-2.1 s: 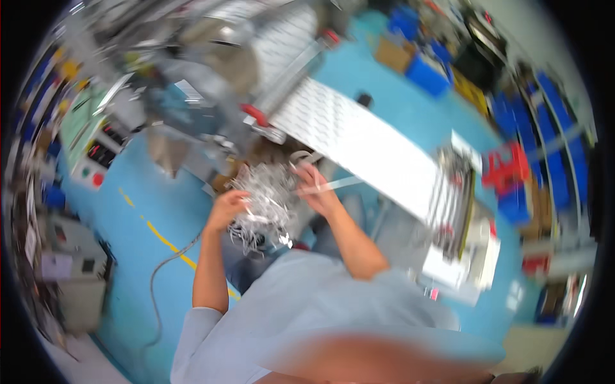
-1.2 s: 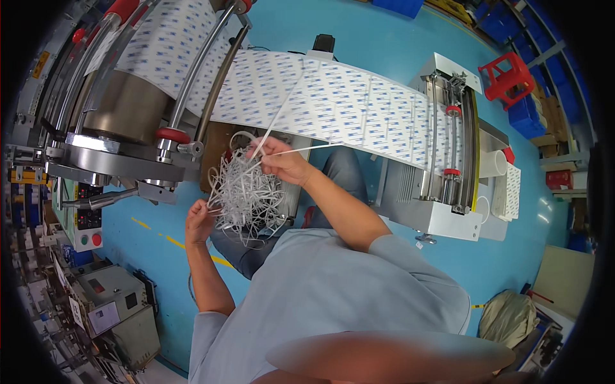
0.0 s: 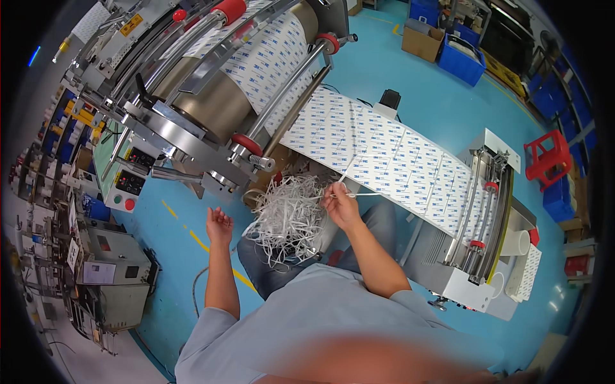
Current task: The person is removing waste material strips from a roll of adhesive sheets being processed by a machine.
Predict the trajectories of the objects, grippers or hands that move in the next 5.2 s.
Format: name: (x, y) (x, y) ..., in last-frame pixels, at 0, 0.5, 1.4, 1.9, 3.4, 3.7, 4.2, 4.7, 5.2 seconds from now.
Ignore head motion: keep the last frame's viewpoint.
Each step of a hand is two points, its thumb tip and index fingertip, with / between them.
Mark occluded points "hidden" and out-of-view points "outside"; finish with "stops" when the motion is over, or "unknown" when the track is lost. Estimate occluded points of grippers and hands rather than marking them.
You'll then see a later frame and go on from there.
tangled white waste strips: (288, 215) (296, 214) (314, 210) (314, 209) (332, 200) (326, 196) (327, 195) (317, 195) (322, 200)
left hand: (209, 208)/(220, 210) (303, 207)/(299, 201) (329, 200)/(330, 198) (324, 198)/(324, 200) (293, 199)/(293, 204) (285, 189)/(286, 191) (316, 184)/(311, 173) (365, 180)/(363, 179) (305, 180)/(305, 182)
right hand: (338, 184)/(332, 189) (331, 182)/(323, 190) (308, 215)/(307, 210) (311, 225)/(311, 211) (346, 176)/(340, 176) (340, 181)/(333, 186) (329, 189)/(325, 192) (315, 208)/(310, 199) (319, 202)/(319, 194)

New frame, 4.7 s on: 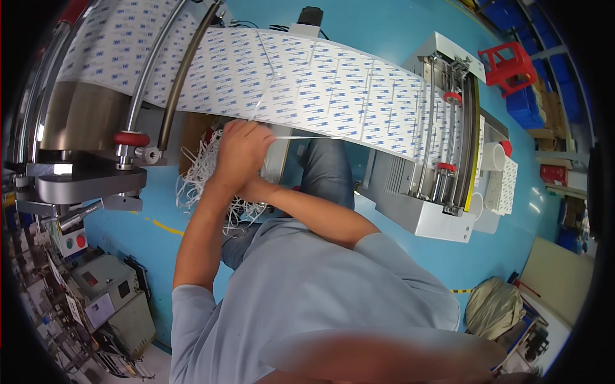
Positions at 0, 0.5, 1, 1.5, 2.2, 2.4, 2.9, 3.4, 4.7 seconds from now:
tangled white waste strips: (216, 178) (227, 178) (223, 184) (215, 194) (236, 176) (232, 177) (223, 182) (218, 187) (212, 192)
left hand: (269, 140)/(267, 139) (195, 163)/(198, 164) (198, 175)/(201, 173) (224, 171)/(207, 155) (225, 164)/(218, 154) (209, 164)/(208, 157) (186, 156)/(190, 153) (188, 171)/(191, 167) (186, 198)/(176, 187)
right hand: (226, 187)/(217, 176) (225, 181)/(222, 171) (216, 156)/(213, 148) (221, 152)/(215, 152) (207, 201)/(200, 193) (208, 202)/(204, 188) (269, 168)/(261, 146) (256, 180)/(249, 147) (206, 162)/(206, 169)

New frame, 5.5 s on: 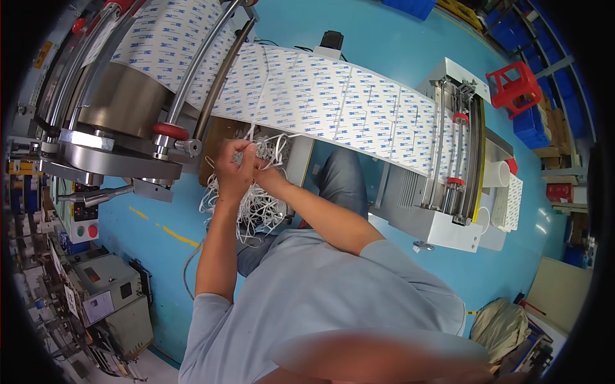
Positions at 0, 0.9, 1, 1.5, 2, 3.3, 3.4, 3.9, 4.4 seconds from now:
tangled white waste strips: (250, 188) (250, 180) (249, 181) (251, 190) (249, 186) (241, 194) (241, 193) (235, 194) (233, 201)
left hand: (253, 148)/(249, 147) (239, 162)/(225, 154) (246, 164)/(225, 149) (237, 171)/(237, 168) (224, 178)/(227, 175) (239, 190)/(233, 175) (239, 188)/(235, 180) (224, 195)/(223, 195) (195, 204)/(201, 207)
right hand: (243, 164)/(240, 169) (223, 208)/(220, 205) (225, 209)/(220, 204) (241, 175)/(236, 164) (269, 169)/(267, 149) (232, 179)/(232, 172) (237, 183)/(237, 171) (256, 190)/(251, 158) (230, 174)/(229, 180)

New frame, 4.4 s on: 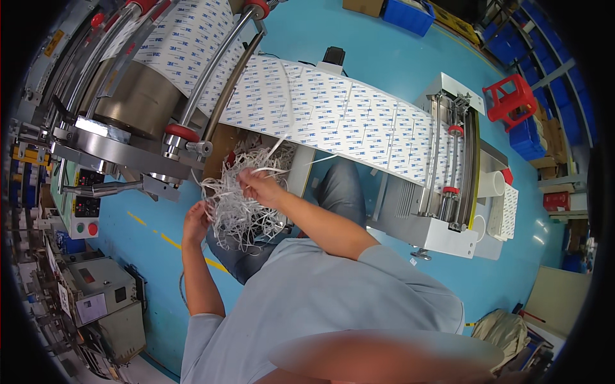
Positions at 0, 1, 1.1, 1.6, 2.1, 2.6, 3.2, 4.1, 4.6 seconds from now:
tangled white waste strips: (243, 200) (247, 194) (245, 195) (239, 199) (261, 189) (250, 196) (242, 196) (268, 192) (259, 193)
left hand: (205, 202)/(210, 205) (175, 202)/(183, 200) (193, 199)/(194, 198) (273, 172)/(259, 154) (241, 185)/(243, 184) (232, 206)/(233, 202) (190, 197)/(201, 192) (268, 164)/(268, 162) (234, 169)/(243, 169)
right hand: (243, 173)/(241, 179) (285, 154)/(281, 162) (279, 157)/(276, 164) (249, 187)/(248, 177) (269, 190)/(264, 174) (255, 170)/(247, 168) (274, 158)/(271, 164) (240, 213)/(238, 203) (280, 206)/(276, 193)

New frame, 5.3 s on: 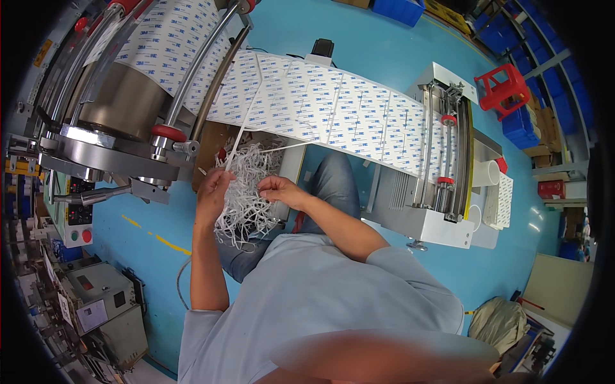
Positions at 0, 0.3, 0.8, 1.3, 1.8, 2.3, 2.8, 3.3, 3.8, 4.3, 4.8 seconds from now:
left hand: (225, 175)/(230, 179) (202, 192)/(210, 198) (199, 214)/(206, 219) (249, 187)/(227, 165) (268, 167)/(267, 163) (218, 186)/(223, 183) (199, 199)/(206, 199) (242, 185)/(220, 169) (266, 154)/(265, 149) (238, 187)/(242, 188) (210, 200)/(217, 204)
right hand: (263, 194)/(259, 187) (255, 189)/(250, 177) (227, 171)/(221, 160) (238, 175)/(236, 174) (247, 183)/(243, 176) (251, 190)/(247, 170) (249, 162)/(240, 157) (248, 164)/(247, 168) (255, 178)/(251, 175) (258, 175)/(254, 153) (262, 171)/(252, 161)

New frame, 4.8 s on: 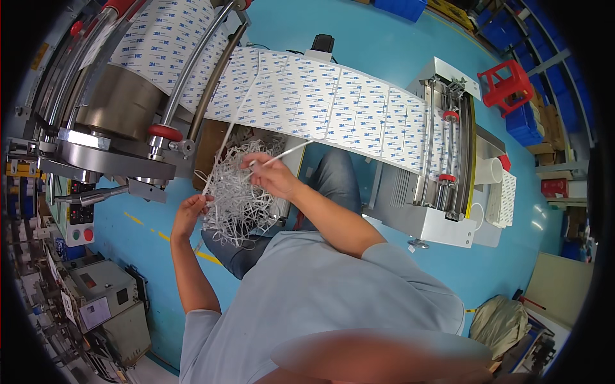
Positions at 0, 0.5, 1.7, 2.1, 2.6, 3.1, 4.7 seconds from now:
tangled white waste strips: (238, 195) (233, 193) (243, 193) (244, 189) (248, 204) (231, 201) (229, 193)
left hand: (205, 198)/(212, 201) (230, 209)/(231, 200) (218, 169)/(222, 169) (191, 174)/(197, 174) (198, 188)/(203, 184) (194, 206)/(200, 207) (175, 204)/(183, 207)
right hand: (255, 169)/(246, 158) (233, 185)/(234, 171) (242, 203)/(238, 184) (313, 215)/(308, 200) (351, 215)/(348, 188) (282, 165)/(276, 157) (234, 188)/(232, 191)

